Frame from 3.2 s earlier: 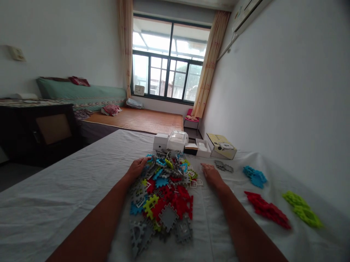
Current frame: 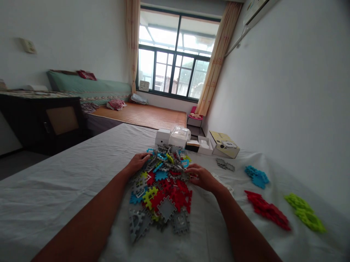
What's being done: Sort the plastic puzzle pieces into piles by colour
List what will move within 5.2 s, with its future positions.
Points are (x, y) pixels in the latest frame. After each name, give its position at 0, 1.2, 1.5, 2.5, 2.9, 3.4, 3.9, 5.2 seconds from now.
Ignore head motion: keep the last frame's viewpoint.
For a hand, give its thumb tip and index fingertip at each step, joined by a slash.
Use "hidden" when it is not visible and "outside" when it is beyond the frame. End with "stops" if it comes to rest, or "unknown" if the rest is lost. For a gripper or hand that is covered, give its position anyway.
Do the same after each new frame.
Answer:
red square window piece: hidden hidden hidden hidden hidden hidden (194, 181) (207, 167)
grey puzzle piece: (185, 175) (228, 167) hidden hidden hidden hidden hidden hidden
right hand: (191, 181)/(184, 174) (234, 164)/(234, 164) unknown

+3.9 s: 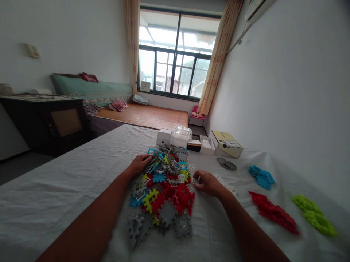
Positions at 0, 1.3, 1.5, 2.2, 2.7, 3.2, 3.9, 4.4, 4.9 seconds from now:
red square window piece: (196, 182) (209, 168) (252, 184) hidden hidden hidden hidden hidden hidden
blue square piece with round hole: (183, 165) (183, 165) (183, 165) (183, 165) (183, 165) (183, 165) (182, 166) (205, 154) hidden
grey puzzle piece: hidden hidden hidden (176, 167) (185, 160) (223, 162) hidden hidden hidden
right hand: (196, 185)/(194, 180) (214, 166)/(212, 162) (254, 179)/(253, 177) (179, 174)/(176, 167) (190, 161)/(188, 158) (228, 160)/(229, 159) (187, 168)/(185, 163) (209, 157)/(209, 157) unknown

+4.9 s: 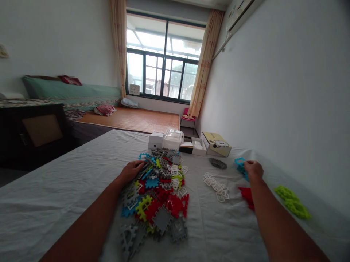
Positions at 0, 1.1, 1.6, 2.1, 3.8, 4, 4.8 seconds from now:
lime green puzzle piece: hidden (179, 189) (179, 189) (180, 187) (304, 206) hidden hidden
white arched frame piece: hidden (184, 178) (211, 172) hidden hidden hidden hidden

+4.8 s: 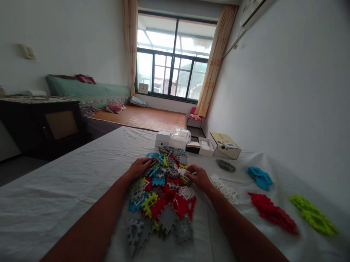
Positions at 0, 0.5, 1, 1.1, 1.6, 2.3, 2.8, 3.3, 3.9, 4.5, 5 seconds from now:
white lattice frame piece: (183, 172) (191, 170) (190, 171) (183, 171) (208, 171) hidden hidden hidden hidden hidden hidden
right hand: (186, 174)/(186, 172) (198, 167)/(196, 167) (193, 174)/(188, 168) (190, 176)/(185, 171) (208, 167)/(205, 167) (199, 174)/(197, 174) (203, 174)/(203, 173) (192, 180)/(190, 176) (192, 176)/(190, 174) (185, 186)/(181, 171) (188, 181)/(185, 170)

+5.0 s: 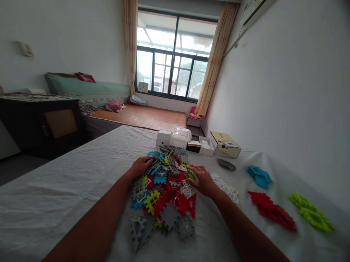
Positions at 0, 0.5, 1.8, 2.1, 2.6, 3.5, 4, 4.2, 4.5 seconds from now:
right hand: (189, 179)/(187, 169) (185, 178)/(183, 181) (187, 168)/(186, 169) (199, 167)/(197, 168) (188, 174)/(186, 170) (210, 167)/(207, 167) (183, 183)/(182, 178) (182, 183)/(181, 183) (182, 186)/(179, 183)

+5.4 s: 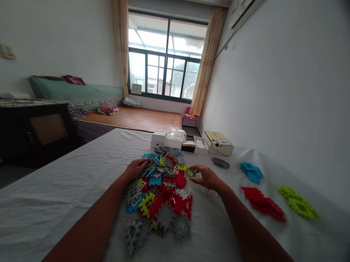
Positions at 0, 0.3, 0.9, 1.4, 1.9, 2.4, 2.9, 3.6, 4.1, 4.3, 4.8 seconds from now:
lime green square piece: (190, 172) (220, 166) hidden hidden hidden hidden hidden hidden hidden hidden hidden
red square puzzle piece: (180, 180) (180, 180) (180, 180) (182, 181) (264, 184) hidden hidden hidden hidden hidden hidden
red lattice puzzle piece: hidden hidden hidden hidden (180, 184) (180, 184) (182, 182) (275, 203) hidden hidden hidden
red solid square piece: hidden hidden hidden hidden hidden hidden hidden (177, 202) (178, 202) (178, 196) (210, 196)
right hand: (192, 181)/(190, 170) (222, 173)/(222, 165) (239, 173)/(238, 168) (180, 188)/(179, 179) (259, 184)/(257, 183) (217, 185)/(214, 180) (184, 191)/(181, 183) (272, 197)/(274, 198) (184, 218)/(175, 201) (185, 202)/(178, 194) (218, 202)/(216, 200)

